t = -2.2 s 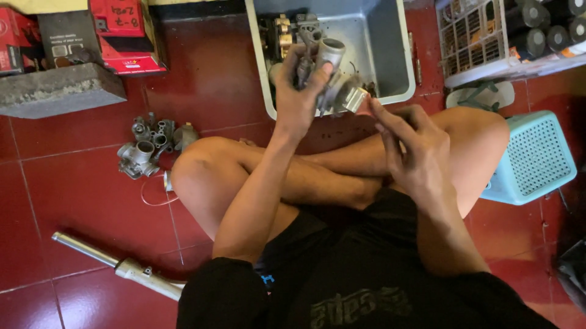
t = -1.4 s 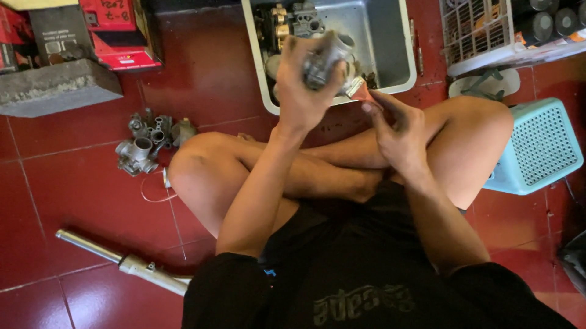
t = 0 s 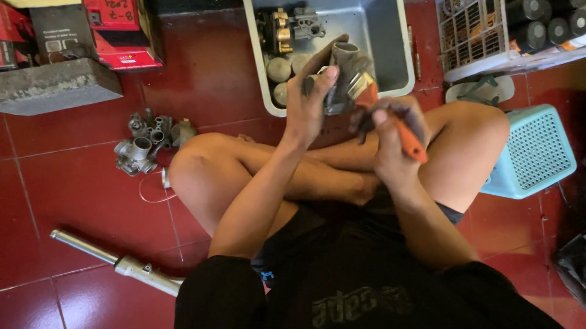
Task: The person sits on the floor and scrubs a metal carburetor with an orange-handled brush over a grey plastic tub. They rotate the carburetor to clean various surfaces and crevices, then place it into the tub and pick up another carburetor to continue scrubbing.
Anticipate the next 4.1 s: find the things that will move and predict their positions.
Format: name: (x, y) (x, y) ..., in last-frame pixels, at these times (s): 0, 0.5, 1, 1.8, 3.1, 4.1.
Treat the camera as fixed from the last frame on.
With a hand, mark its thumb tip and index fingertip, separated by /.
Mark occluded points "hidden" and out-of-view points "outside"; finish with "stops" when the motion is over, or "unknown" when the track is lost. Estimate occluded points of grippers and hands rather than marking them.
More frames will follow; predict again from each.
grey metal carburetor with short hose: (341, 78) (337, 76) (339, 63) (337, 84) (352, 99) (311, 65)
orange-handled brush: (383, 111) (403, 87) (454, 90) (403, 119) (422, 96) (402, 128)
left hand: (334, 70)/(338, 42) (330, 56)/(343, 39) (313, 58)/(334, 55) (332, 76)/(329, 45) (341, 80)/(358, 74) (288, 44)/(301, 41)
right hand: (378, 111)/(379, 111) (396, 82)/(394, 74) (450, 98)/(439, 85) (356, 110)/(370, 99) (385, 77)/(397, 69) (362, 118)/(372, 108)

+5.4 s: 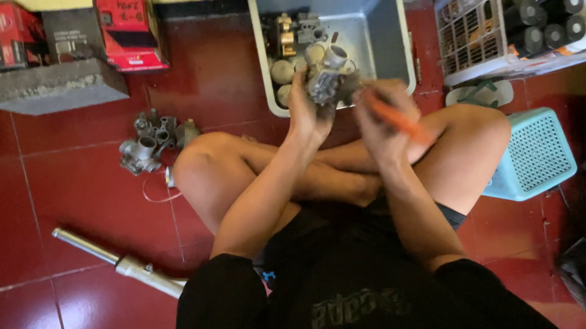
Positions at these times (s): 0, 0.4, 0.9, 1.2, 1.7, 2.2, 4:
grey metal carburetor with short hose: (326, 79) (322, 80) (320, 78) (329, 75) (325, 67) (323, 71) (351, 67)
orange-handled brush: (385, 111) (377, 111) (373, 120) (372, 119) (414, 110) (364, 127) (405, 56)
left hand: (307, 61)/(320, 63) (303, 67)/(315, 72) (298, 70)/(307, 73) (311, 65)/(322, 70) (302, 65)/(310, 64) (299, 66)/(320, 63) (364, 76)/(344, 59)
right hand: (358, 94)/(364, 91) (338, 105)/(344, 97) (339, 119)/(344, 112) (351, 99)/(353, 95) (389, 85)/(397, 83) (336, 112)/(337, 103) (383, 60)/(412, 47)

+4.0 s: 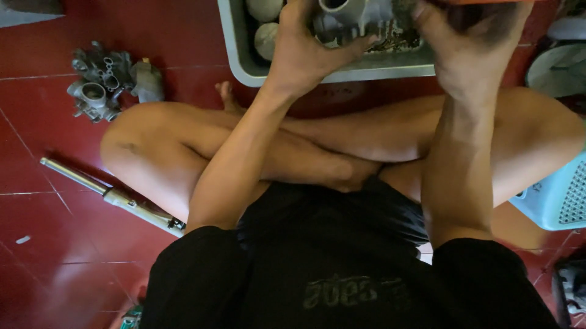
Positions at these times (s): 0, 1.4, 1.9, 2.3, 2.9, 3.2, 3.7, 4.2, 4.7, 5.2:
grey metal carburetor with short hose: (350, 18) (342, 16) (344, 8) (347, 9) (358, 6) outside outside (335, 0) (335, 15) outside
orange-handled brush: (462, 2) (391, 55) (432, 5) (423, 21) outside (444, 0) outside outside (449, 42) (362, 38)
left hand: (372, 36)/(340, 1) (349, 10)/outside (321, 4)/outside (316, 6)/outside (374, 14)/outside (377, 11)/outside outside outside outside outside
right hand: outside (366, 33)/(365, 15) (366, 19)/(378, 1) (405, 31)/(426, 6) outside (437, 9)/(458, 17) outside outside (431, 32)/(445, 36) (347, 24)/(345, 22)

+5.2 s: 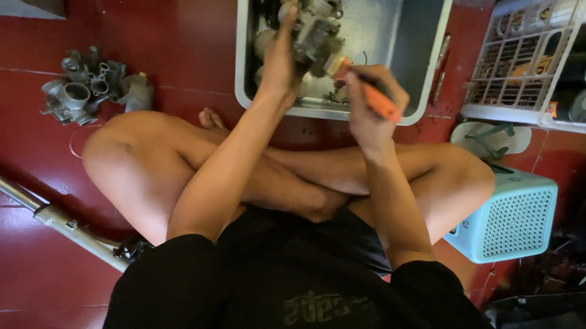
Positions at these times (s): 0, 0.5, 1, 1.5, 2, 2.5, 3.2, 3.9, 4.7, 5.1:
grey metal carburetor with short hose: (316, 37) (317, 35) (313, 36) (322, 38) (319, 42) (318, 29) (324, 56) (331, 60) (314, 52) (311, 46)
orange-handled brush: (359, 84) (358, 82) (400, 82) (358, 90) (346, 85) (448, 58) (372, 105) (414, 84) (376, 83) (355, 78)
left hand: (294, 16)/(311, 13) (304, 25)/(308, 11) (286, 16)/(314, 19) (301, 22)/(316, 12) (305, 25)/(330, 28) (319, 21)/(310, 10) (312, 36)/(330, 36) (327, 47)/(335, 34) (299, 15)/(317, 1) (305, 15)/(306, 12)
right hand: (350, 73)/(348, 71) (357, 77)/(359, 79) (396, 71)/(402, 77) (345, 75)/(348, 70) (335, 74)/(331, 70) (456, 58)/(451, 54) (338, 86)/(346, 77) (368, 99)/(369, 96) (336, 68)/(348, 53) (340, 61)/(347, 48)

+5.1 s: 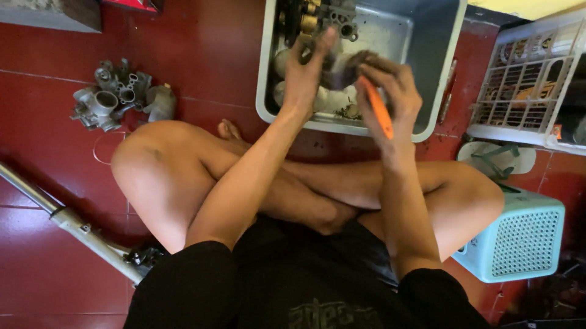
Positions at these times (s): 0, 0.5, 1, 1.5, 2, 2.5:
orange-handled brush: (371, 96) (393, 94) (387, 81) (399, 101) (381, 95) (417, 97)
left hand: (328, 39)/(325, 35) (337, 41)/(333, 42) (350, 60)/(327, 64) (323, 34)/(320, 37) (329, 54)/(308, 65) (330, 48)/(320, 60)
right hand: (357, 80)/(365, 68) (357, 94)/(367, 81) (363, 87)/(369, 82) (370, 98)/(388, 86) (357, 86)/(370, 98) (396, 95)/(402, 97)

